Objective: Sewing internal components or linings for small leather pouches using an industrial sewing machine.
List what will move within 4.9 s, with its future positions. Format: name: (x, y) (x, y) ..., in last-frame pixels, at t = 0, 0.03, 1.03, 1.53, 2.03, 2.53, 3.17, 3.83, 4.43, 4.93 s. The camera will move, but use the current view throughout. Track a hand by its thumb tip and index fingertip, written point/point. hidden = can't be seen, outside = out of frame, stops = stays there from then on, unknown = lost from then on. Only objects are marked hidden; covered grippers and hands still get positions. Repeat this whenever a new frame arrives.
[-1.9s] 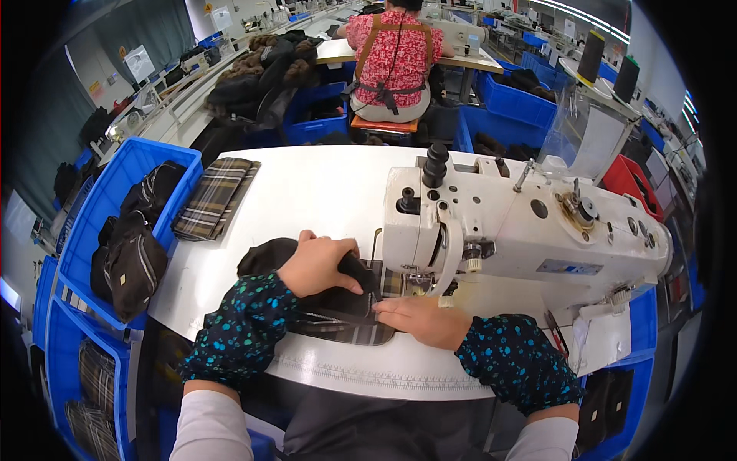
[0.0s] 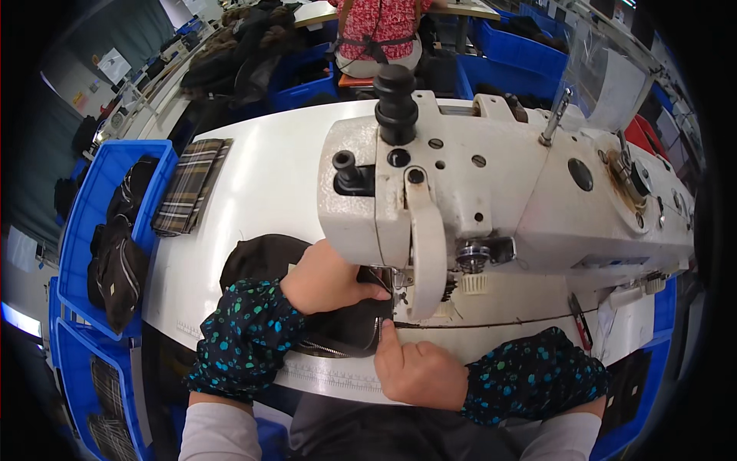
dark zippered pouch with plaid lining: (309, 297) (309, 298) (311, 297) (312, 296) (312, 294) (307, 268) stops
left hand: (380, 291)/(385, 255) (380, 291)/(385, 254) (375, 284)/(378, 249) (367, 271)/(369, 253) (376, 268)/(384, 247) (365, 242)/(373, 222) (381, 324)/(397, 293) (373, 308)/(382, 291) (380, 320)/(390, 294) (381, 319)/(393, 293)

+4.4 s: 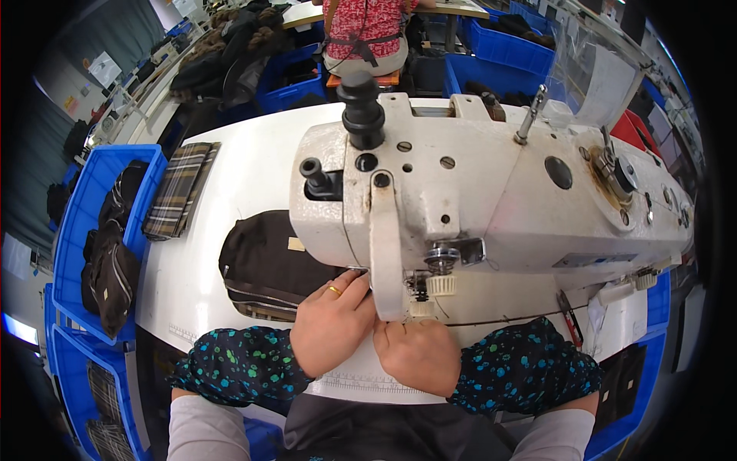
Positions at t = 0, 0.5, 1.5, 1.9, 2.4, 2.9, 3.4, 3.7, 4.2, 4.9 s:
dark zippered pouch with plaid lining: (295, 270) (295, 266) (293, 268) (293, 257) (293, 257) (290, 253) (289, 267) (286, 272) (281, 267) (285, 284)
left hand: (367, 319)/(377, 293) (368, 318)/(380, 292) (365, 317)/(378, 293) (367, 312)/(373, 296) (358, 315)/(380, 293) (368, 306)/(378, 286) (368, 302)/(379, 281) (370, 301)/(379, 282) (355, 290)/(365, 277) (362, 299)/(359, 291)
right hand: (390, 340)/(390, 330) (390, 339)/(386, 322) (388, 344)/(390, 335) (389, 332)/(385, 318) (389, 333)/(386, 316) (390, 312)/(387, 297) (390, 303)/(388, 295) (391, 304)/(388, 295) (393, 306)/(381, 289) (392, 314)/(386, 305)

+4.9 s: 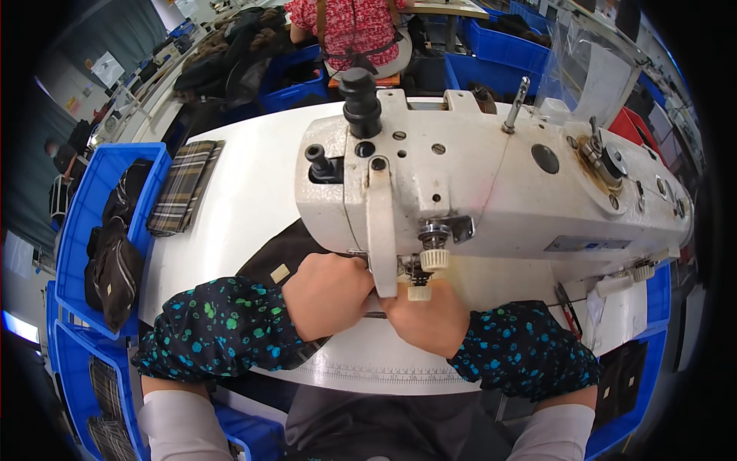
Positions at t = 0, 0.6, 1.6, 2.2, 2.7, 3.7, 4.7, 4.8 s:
dark zippered pouch with plaid lining: (288, 277) (306, 315) (313, 326) (314, 328) (319, 332) (324, 333) (320, 319) (321, 310)
left hand: (364, 291)/(361, 284) (336, 280)/(336, 285) (347, 288)/(359, 270) (338, 295)/(351, 277) (368, 291)/(378, 277) (364, 294)/(377, 280) (367, 325)/(375, 316) (366, 318)/(375, 310)
right hand: (393, 307)/(387, 298) (390, 299)/(376, 284) (392, 299)/(388, 295) (387, 321)/(385, 317) (376, 358)/(378, 341) (386, 318)/(394, 311) (381, 355)/(387, 341) (381, 349)/(387, 334)

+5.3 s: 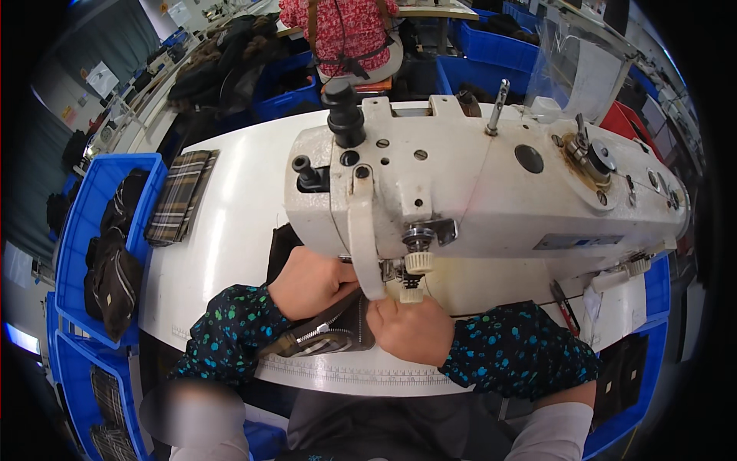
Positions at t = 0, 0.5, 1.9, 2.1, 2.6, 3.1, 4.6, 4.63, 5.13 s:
dark zippered pouch with plaid lining: (318, 304) (314, 291) (317, 283) (316, 284) (311, 271) (295, 241) (291, 259) (289, 260) (284, 259)
left hand: (350, 288)/(360, 277) (306, 243)/(298, 233) (356, 344)/(374, 334) (358, 346)/(378, 337) (357, 333)/(374, 322) (355, 292)/(370, 283) (367, 300)/(376, 272) (366, 301)/(376, 272) (338, 299)/(346, 282)
right hand: (382, 319)/(382, 308) (373, 338)/(378, 336) (388, 355)/(393, 352) (384, 361)/(391, 357) (385, 353)/(381, 335) (389, 309)/(376, 284) (396, 300)/(390, 287) (394, 301)/(389, 287) (371, 327)/(361, 311)

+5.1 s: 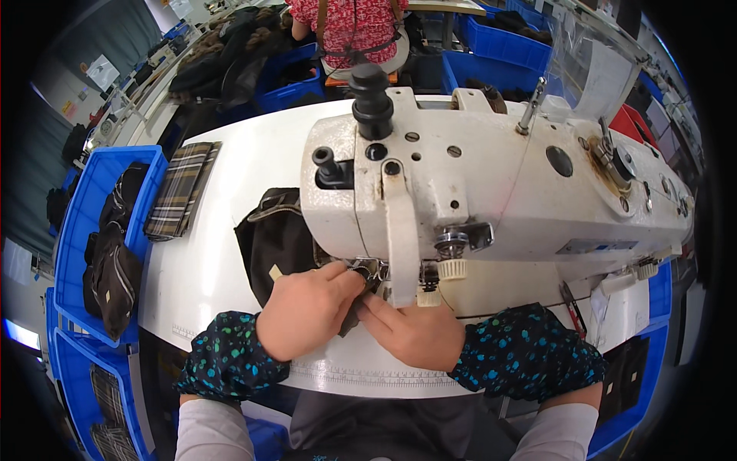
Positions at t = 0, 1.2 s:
dark zippered pouch with plaid lining: (290, 256) (296, 270)
left hand: (347, 298)/(354, 280) (368, 309)/(367, 297)
right hand: (380, 327)/(370, 310) (375, 348)/(382, 327)

